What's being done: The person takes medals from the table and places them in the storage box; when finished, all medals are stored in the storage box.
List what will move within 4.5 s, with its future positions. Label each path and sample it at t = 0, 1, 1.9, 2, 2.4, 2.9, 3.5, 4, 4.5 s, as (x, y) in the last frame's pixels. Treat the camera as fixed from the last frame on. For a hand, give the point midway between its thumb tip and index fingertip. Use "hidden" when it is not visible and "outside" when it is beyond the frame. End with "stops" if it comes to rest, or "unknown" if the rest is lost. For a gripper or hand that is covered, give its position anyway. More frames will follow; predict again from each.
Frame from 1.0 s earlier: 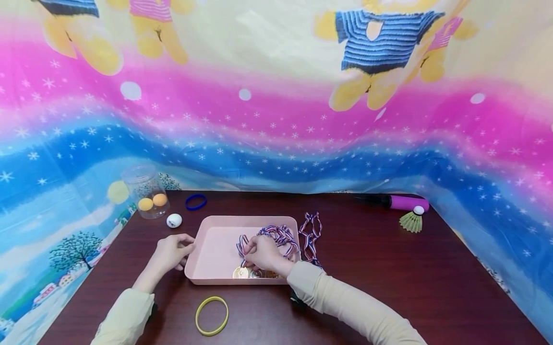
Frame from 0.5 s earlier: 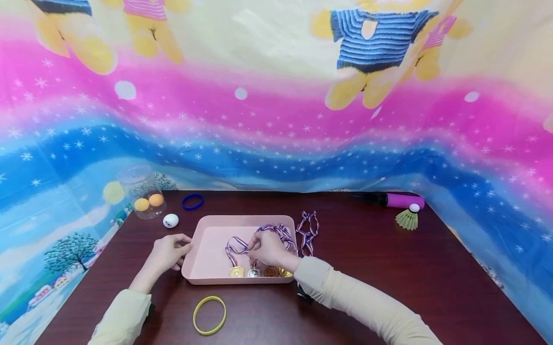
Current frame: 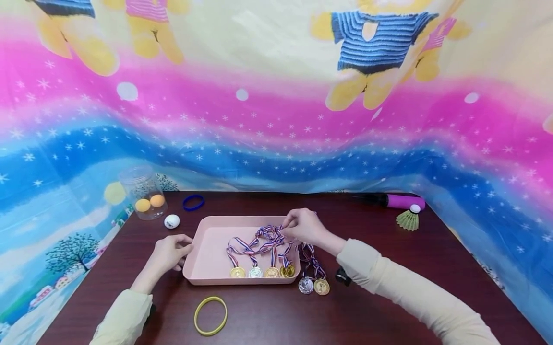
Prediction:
bronze medal with striped ribbon: (321, 287) (321, 287) (320, 290) (319, 290) (321, 288) (322, 287) (327, 277) (326, 258) (319, 223)
right hand: (278, 230) (314, 270) (312, 273) (313, 273) (317, 270) (314, 272) (321, 261) (321, 240) (314, 206)

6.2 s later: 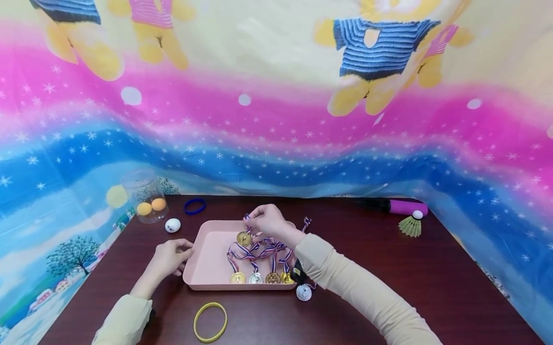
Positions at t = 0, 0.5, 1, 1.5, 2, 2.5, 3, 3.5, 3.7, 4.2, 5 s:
bronze medal with striped ribbon: (245, 239) (228, 269) (226, 278) stops
right hand: (241, 222) (228, 251) (224, 262) (223, 265) (222, 266) (222, 265) (226, 264) (236, 261) (246, 249) (292, 233) (308, 270)

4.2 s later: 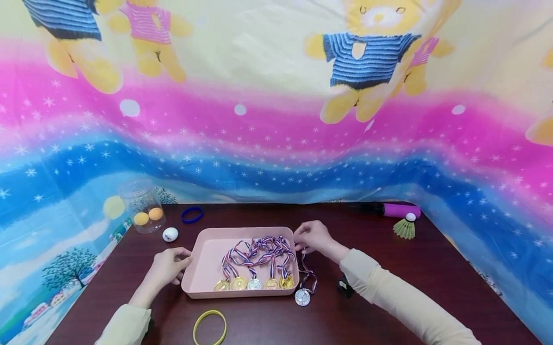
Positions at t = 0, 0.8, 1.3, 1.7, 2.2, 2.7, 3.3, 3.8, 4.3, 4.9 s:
silver medal with striped ribbon: (302, 297) (302, 297) (301, 300) (300, 298) (303, 294) (304, 287) (308, 278) (311, 280) (310, 270) (303, 239)
right hand: (289, 238) (305, 274) (302, 281) (304, 282) (303, 275) (306, 269) (307, 258) (307, 256) (305, 245) (300, 216)

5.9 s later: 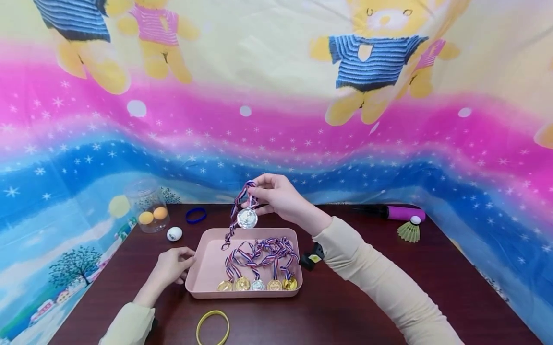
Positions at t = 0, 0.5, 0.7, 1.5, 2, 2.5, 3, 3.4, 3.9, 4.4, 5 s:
silver medal with striped ribbon: (247, 218) (233, 217) (231, 212) (232, 240) (220, 270) (215, 282) (213, 285) stops
right hand: (245, 190) (229, 190) (230, 187) (233, 216) (223, 245) (218, 260) (218, 265) (214, 265) (213, 262) (215, 257) (223, 245)

